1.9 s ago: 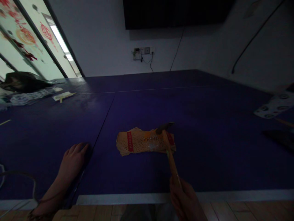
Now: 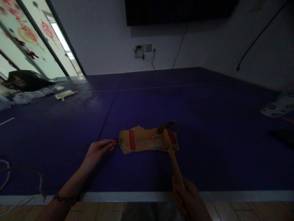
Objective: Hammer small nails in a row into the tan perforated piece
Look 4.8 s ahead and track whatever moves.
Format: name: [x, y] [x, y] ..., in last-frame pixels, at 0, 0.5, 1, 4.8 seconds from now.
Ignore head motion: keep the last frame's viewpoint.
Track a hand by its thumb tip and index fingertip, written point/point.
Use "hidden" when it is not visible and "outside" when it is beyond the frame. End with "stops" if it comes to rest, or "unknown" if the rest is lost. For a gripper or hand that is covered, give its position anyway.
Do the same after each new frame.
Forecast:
small metal nail: [116, 142] [144, 136] [146, 138] [146, 140]
left hand: [114, 143]/[115, 143] [144, 136]/[146, 137] [145, 138]/[146, 139] [145, 141]/[148, 144]

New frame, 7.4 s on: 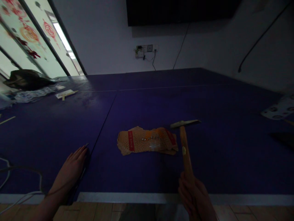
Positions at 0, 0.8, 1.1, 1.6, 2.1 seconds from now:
small metal nail: [86, 145] [91, 146] [92, 146] [109, 149] [132, 140]
left hand: [84, 159]/[88, 152] [87, 154]/[94, 149] [91, 153]/[96, 150] [107, 154]/[110, 153] [130, 140]/[131, 140]

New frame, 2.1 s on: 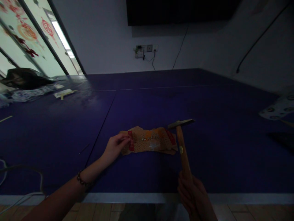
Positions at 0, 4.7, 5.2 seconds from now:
small metal nail: [131, 139] [142, 141] [143, 140]
left hand: [130, 140]/[131, 140] [143, 143]/[143, 143] [144, 143]/[144, 142]

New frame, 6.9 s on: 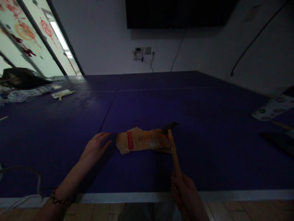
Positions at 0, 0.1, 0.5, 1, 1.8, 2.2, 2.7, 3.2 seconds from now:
small metal nail: [79, 153] [81, 152] [85, 147] [113, 141] [138, 137] stops
left hand: [109, 140]/[111, 135] [96, 143]/[98, 139] [83, 153]/[86, 156] [107, 140]/[107, 140] [137, 138]/[137, 138] [139, 139]/[139, 141] stops

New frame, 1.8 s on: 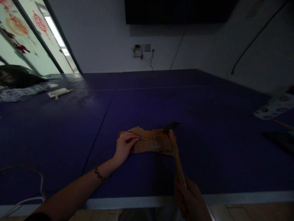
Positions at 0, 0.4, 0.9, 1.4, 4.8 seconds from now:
left hand: [137, 138]/[137, 138] [139, 140]/[139, 142] [139, 141]/[140, 143] stops

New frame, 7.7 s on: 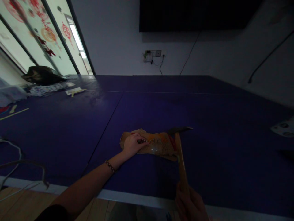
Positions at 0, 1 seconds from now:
left hand: [148, 143]/[146, 142] [152, 146]/[152, 142]

